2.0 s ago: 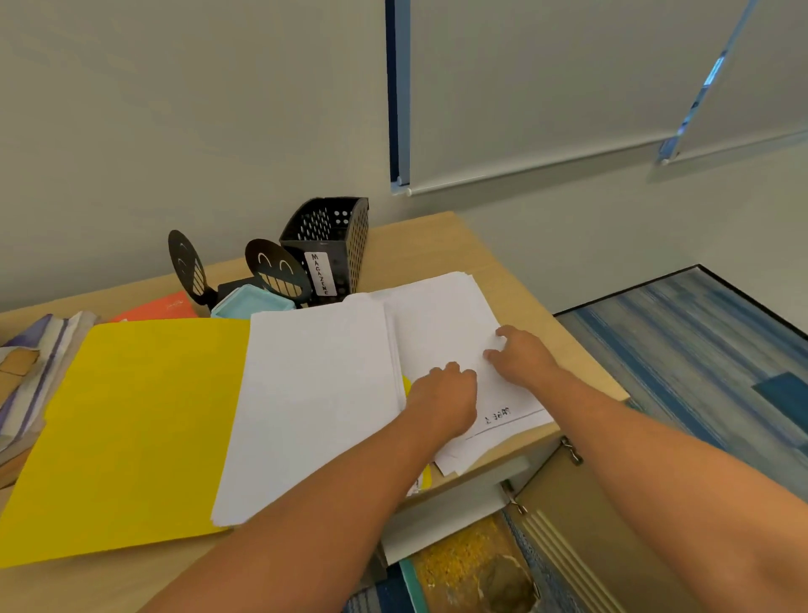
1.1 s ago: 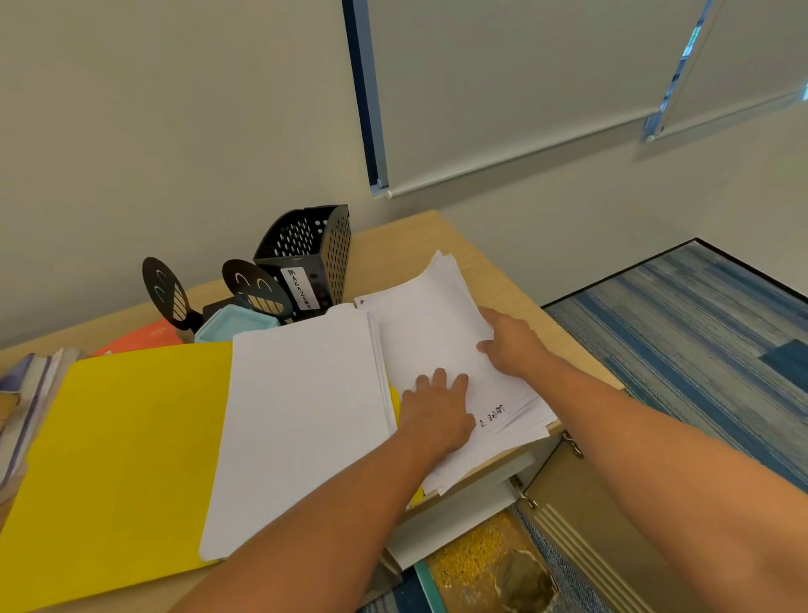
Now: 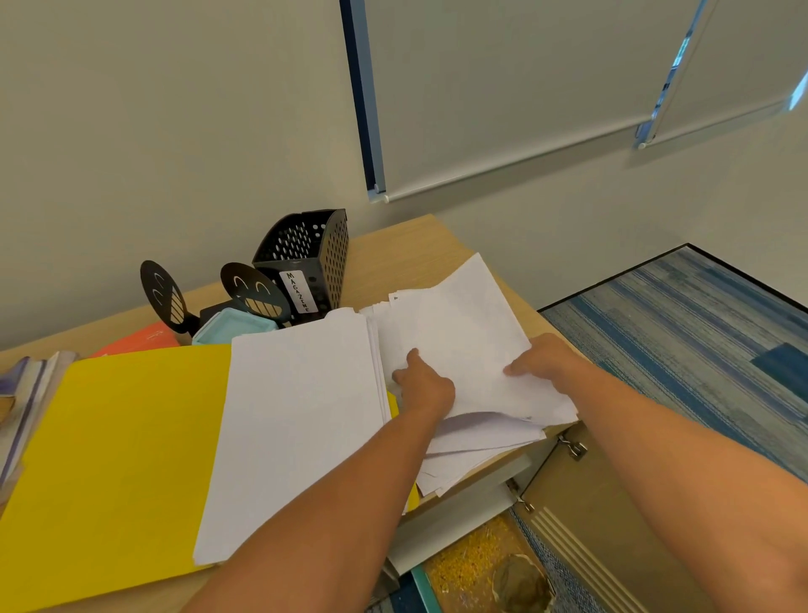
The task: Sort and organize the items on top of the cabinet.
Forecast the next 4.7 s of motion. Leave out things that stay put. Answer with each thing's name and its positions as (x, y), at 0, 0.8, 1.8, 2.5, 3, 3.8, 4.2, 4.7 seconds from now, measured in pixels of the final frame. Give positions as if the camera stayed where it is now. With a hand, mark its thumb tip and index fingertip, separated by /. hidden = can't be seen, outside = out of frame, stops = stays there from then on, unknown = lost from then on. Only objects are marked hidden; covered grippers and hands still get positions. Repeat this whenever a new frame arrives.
thin stack of white papers with handwriting: (467, 344) (484, 351) (498, 204) (473, 282) (405, 250) (294, 436) (292, 436) (290, 427)
left hand: (443, 386)/(413, 350) (460, 371)/(413, 348) (432, 227)/(410, 203) (408, 312)/(404, 285) (345, 285)/(334, 255) (267, 412)/(251, 376) (309, 410)/(289, 375) (347, 387)/(323, 343)
right hand: (501, 373)/(523, 355) (506, 380)/(520, 363) (513, 264)/(518, 244) (496, 305)/(500, 284) (462, 277)/(451, 260) (337, 375)/(369, 326) (326, 397)/(328, 363) (389, 356)/(390, 329)

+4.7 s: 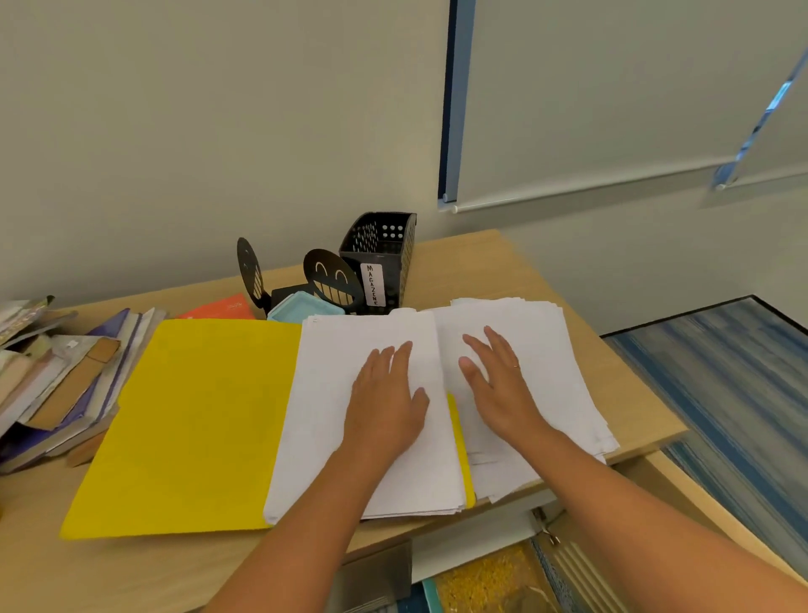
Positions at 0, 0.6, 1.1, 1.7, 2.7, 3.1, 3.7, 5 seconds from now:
thick stack of white papers: (528, 382) (520, 377) (528, 375) (558, 382) (570, 379) (588, 348) (582, 305) (565, 296)
left hand: (422, 381)/(404, 335) (513, 418)/(477, 378) (528, 426)/(492, 384) (519, 398)/(461, 371) (526, 383)/(475, 367) (516, 332)/(474, 317) (494, 313)/(483, 279) (495, 288)/(483, 254)
right hand: (464, 358)/(465, 333) (543, 386)/(570, 361) (546, 380)/(581, 364) (579, 398)/(599, 384) (593, 398)/(589, 379) (615, 391)/(604, 359) (596, 346)/(599, 313) (580, 311)/(590, 286)

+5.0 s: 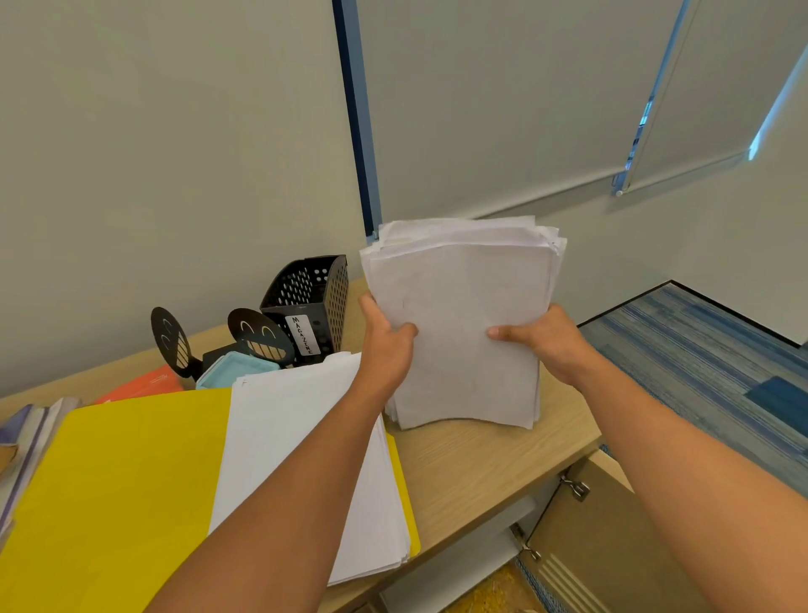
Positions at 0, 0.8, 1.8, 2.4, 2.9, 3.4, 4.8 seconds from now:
thick stack of white papers: (465, 326) (469, 327) (313, 470) (318, 468) (315, 475) stops
yellow folder: (120, 499) (120, 499) (120, 499) (120, 499) (120, 499) (147, 506) (110, 501)
left hand: (407, 325)/(390, 295) (417, 381)/(407, 361) (227, 461)/(222, 464) (295, 443)/(276, 410) (279, 435)/(265, 406) (41, 522)/(7, 494) outside
right hand: (488, 334)/(496, 309) (490, 374)/(500, 352) (344, 435)/(351, 409) (324, 429)/(326, 394) (314, 429)/(315, 384) (231, 483)/(227, 442) (234, 448)/(230, 427)

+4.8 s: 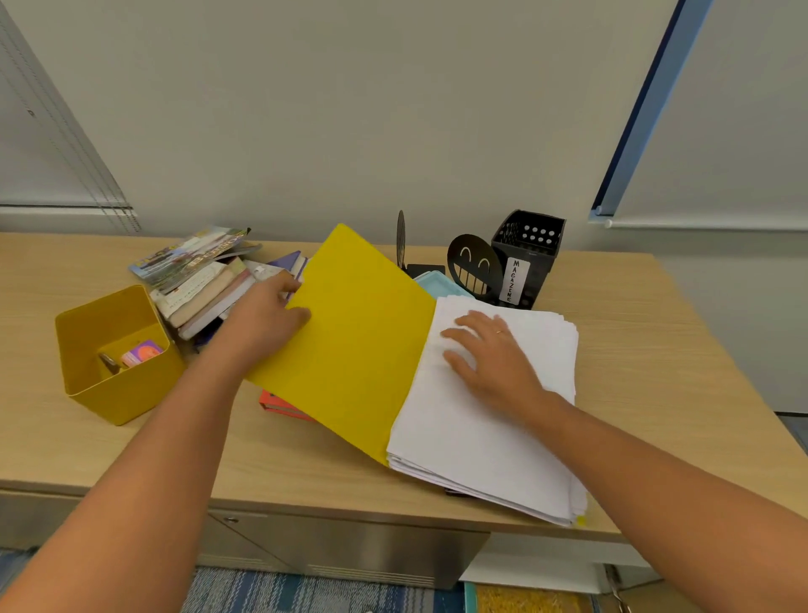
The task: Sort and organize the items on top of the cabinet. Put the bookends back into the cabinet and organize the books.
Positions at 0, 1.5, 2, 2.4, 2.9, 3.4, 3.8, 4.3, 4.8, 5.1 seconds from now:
yellow folder: (356, 341) (505, 407) (504, 407) (518, 406) (580, 417) (640, 386) (634, 357) (635, 332) (639, 316) (639, 316)
black patterned paperback book: hidden hidden hidden hidden (462, 388) (462, 388) (462, 388) (462, 388) (462, 388) (483, 391)
left hand: (308, 306)/(304, 283) (473, 396)/(459, 356) (472, 392)/(456, 354) (481, 396)/(448, 348) (540, 397)/(525, 357) (606, 425)/(579, 378) (585, 408)/(593, 382) (595, 400)/(608, 367) (520, 384)/(531, 362) (471, 406)/(420, 361)
right hand: (447, 348)/(441, 331) (540, 376)/(571, 361) (541, 387)/(555, 364) (567, 386)/(567, 365) (635, 405)/(625, 393) (723, 434)/(737, 427) (697, 420)/(705, 421) (694, 410)/(704, 392) (579, 394)/(575, 372) (498, 389)/(538, 352)

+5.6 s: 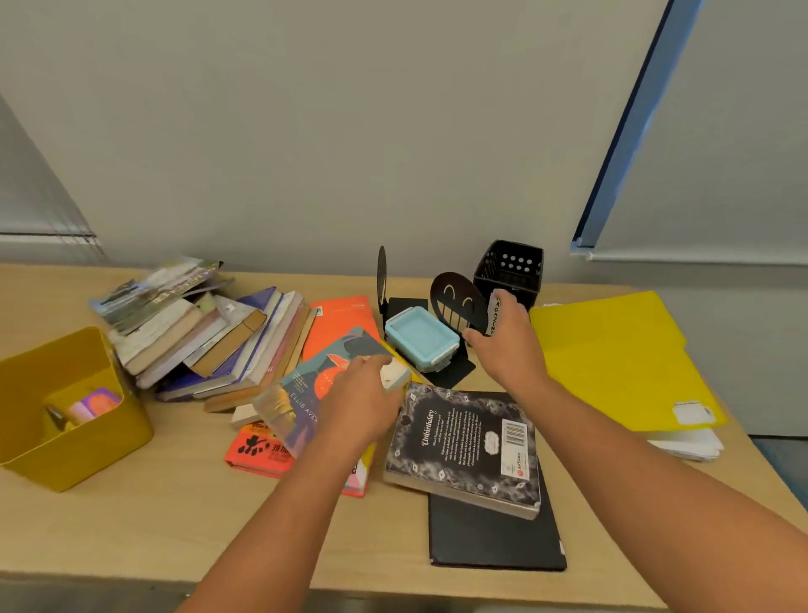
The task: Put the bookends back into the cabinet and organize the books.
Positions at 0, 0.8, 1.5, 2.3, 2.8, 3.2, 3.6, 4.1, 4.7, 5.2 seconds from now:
black smiley-face bookend: (383, 286) (381, 284) (385, 281) (404, 200) (449, 375) (527, 504) outside (532, 588) (492, 511) (484, 491)
black smiley-face bookend: (458, 312) (455, 312) (483, 317) (513, 340) (543, 440) (654, 566) outside (656, 610) (615, 541) (617, 522)
left hand: (399, 382)/(390, 353) (383, 301)/(358, 274) (384, 298)/(378, 307) (370, 196)/(372, 205) (413, 344)/(423, 338) (544, 510)/(531, 482) outside (536, 607)/(531, 594) (493, 541)/(486, 510) (531, 562)/(524, 537)
right hand: (464, 329)/(495, 291) (468, 312)/(470, 325) (491, 298)/(493, 305) (542, 322)/(533, 316) (594, 416)/(577, 412) (724, 539)/(697, 527) outside outside (643, 566)/(640, 547) (570, 557)/(565, 533)

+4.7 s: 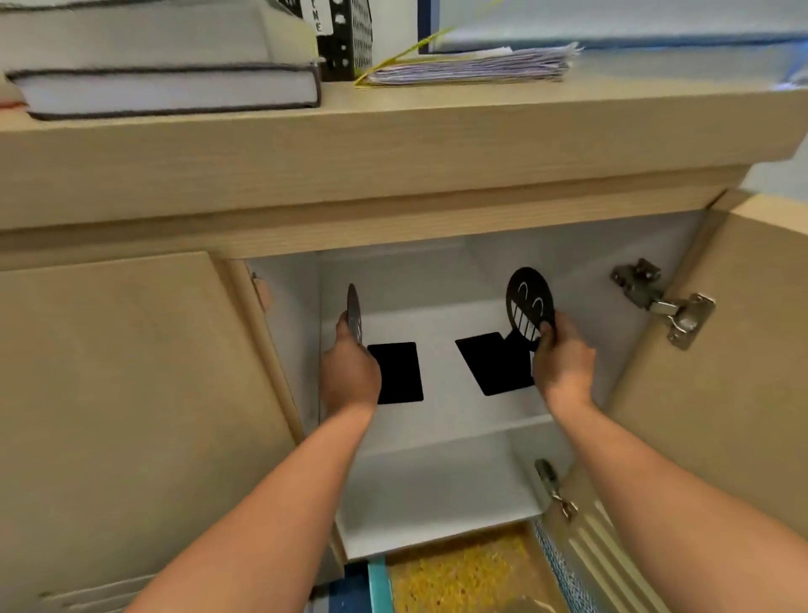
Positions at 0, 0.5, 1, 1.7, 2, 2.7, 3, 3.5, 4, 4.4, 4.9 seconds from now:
black smiley-face bookend: (366, 341) (365, 336) (350, 304) (332, 285) (325, 282) stops
black smiley-face bookend: (520, 329) (521, 319) (505, 284) (500, 264) (493, 258) stops
left hand: (352, 347)/(340, 313) (419, 382)/(413, 365) (414, 351)/(387, 335) (393, 329)/(366, 320) (374, 331)/(359, 318) (379, 324)/(360, 315) stops
right hand: (550, 327)/(545, 312) (472, 369)/(466, 351) (474, 334)/(481, 319) (463, 318)/(470, 299) (460, 309)/(468, 290) (455, 310)/(464, 291) (450, 311)/(461, 289) (453, 310)/(464, 290) stops

